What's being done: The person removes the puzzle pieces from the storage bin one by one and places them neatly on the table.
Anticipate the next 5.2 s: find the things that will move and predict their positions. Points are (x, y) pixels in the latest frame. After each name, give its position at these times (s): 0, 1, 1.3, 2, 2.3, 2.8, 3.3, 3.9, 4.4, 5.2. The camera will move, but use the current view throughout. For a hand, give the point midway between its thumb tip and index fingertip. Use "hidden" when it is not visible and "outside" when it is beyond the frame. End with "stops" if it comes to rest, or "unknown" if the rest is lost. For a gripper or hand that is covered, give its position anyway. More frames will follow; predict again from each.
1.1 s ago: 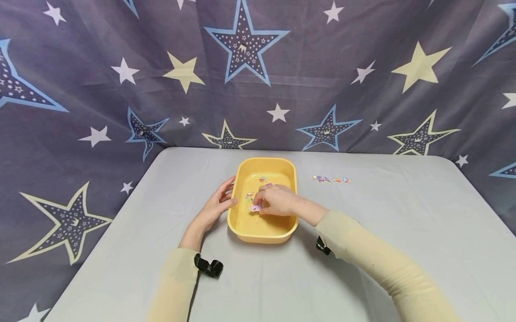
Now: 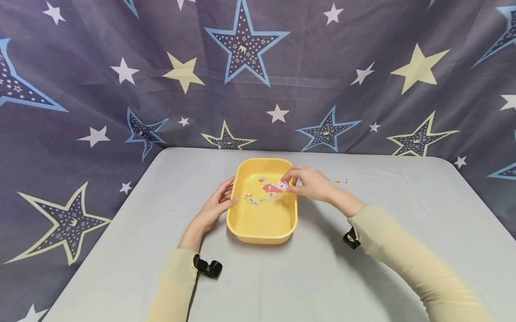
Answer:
pale pink puzzle piece: (283, 185) (321, 178) (330, 177) (346, 177) (350, 177) (353, 179) (355, 180) stops
right hand: (280, 185) (318, 177) (327, 176) (343, 176) (348, 176) (351, 180) (352, 180) (350, 178) (333, 173) (299, 173)

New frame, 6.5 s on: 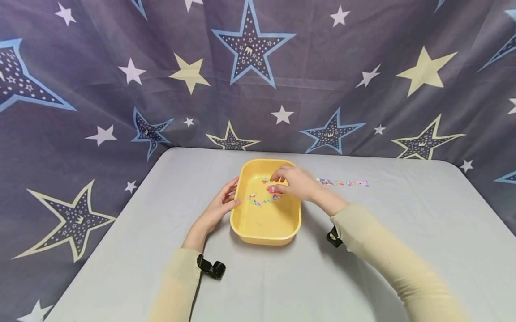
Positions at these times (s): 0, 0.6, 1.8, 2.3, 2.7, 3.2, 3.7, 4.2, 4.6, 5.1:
green and blue puzzle piece: (256, 203) (256, 203) (256, 205) (254, 207) (255, 205) (260, 199) (274, 188) (291, 180) (308, 177) (331, 178)
right hand: (266, 184) (253, 199) (253, 204) (253, 204) (253, 202) (258, 197) (271, 186) (288, 178) (306, 175) (329, 176)

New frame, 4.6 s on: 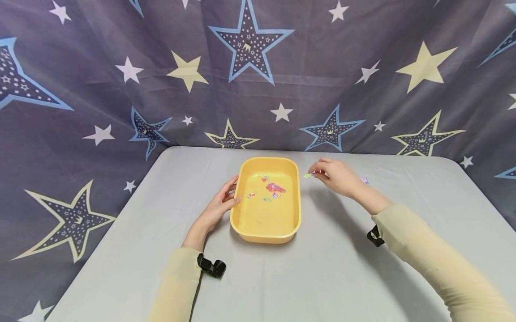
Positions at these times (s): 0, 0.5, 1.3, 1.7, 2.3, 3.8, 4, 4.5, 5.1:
green and blue puzzle piece: (308, 175) (331, 175) (359, 178) (369, 179) (375, 180) hidden hidden (376, 181) (376, 181)
right hand: (305, 173) (329, 174) (357, 176) (365, 178) (374, 180) (357, 174) (346, 173) (323, 172) (297, 171)

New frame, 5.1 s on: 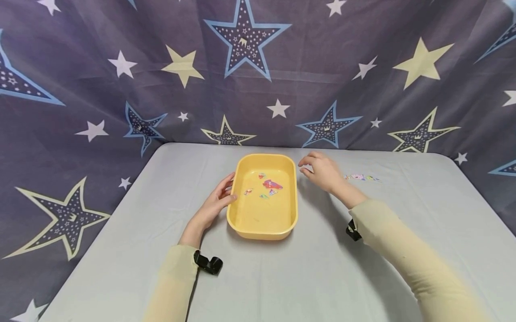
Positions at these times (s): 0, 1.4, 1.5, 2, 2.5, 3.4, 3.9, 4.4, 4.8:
large red and purple puzzle piece: (272, 185) (272, 185) (269, 184) (270, 187) (269, 187) (267, 185) (267, 179) (277, 173) (290, 170)
right hand: (294, 168) (265, 186) (266, 187) (268, 189) (267, 188) (263, 187) (266, 179) (274, 175) (288, 170)

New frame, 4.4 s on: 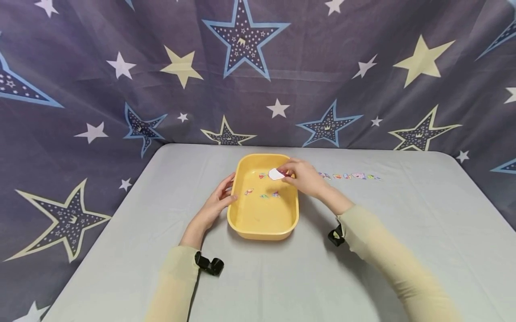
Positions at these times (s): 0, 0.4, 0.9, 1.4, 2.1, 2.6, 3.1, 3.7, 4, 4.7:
large red and purple puzzle piece: (277, 174) (290, 170) (311, 168) (322, 174) (323, 183) stops
right hand: (274, 175) (288, 170) (309, 168) (320, 174) (322, 183) (320, 184) (321, 183) (305, 172) (292, 167) (263, 170)

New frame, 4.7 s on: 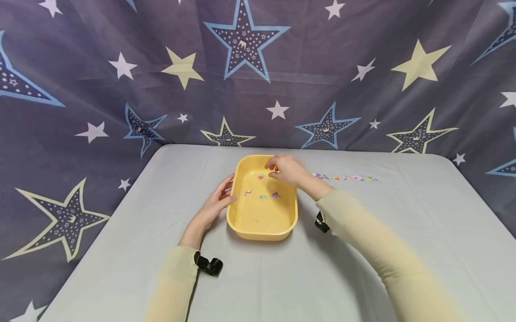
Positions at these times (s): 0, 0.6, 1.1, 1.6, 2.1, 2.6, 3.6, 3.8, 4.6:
small red and pale blue puzzle piece: (261, 176) (261, 176) (262, 176) (262, 179) (262, 180) (262, 180) (268, 178) (273, 178) (300, 173)
right hand: (263, 171) (255, 175) (255, 176) (256, 182) (258, 182) (254, 180) (264, 176) (267, 176) (295, 171)

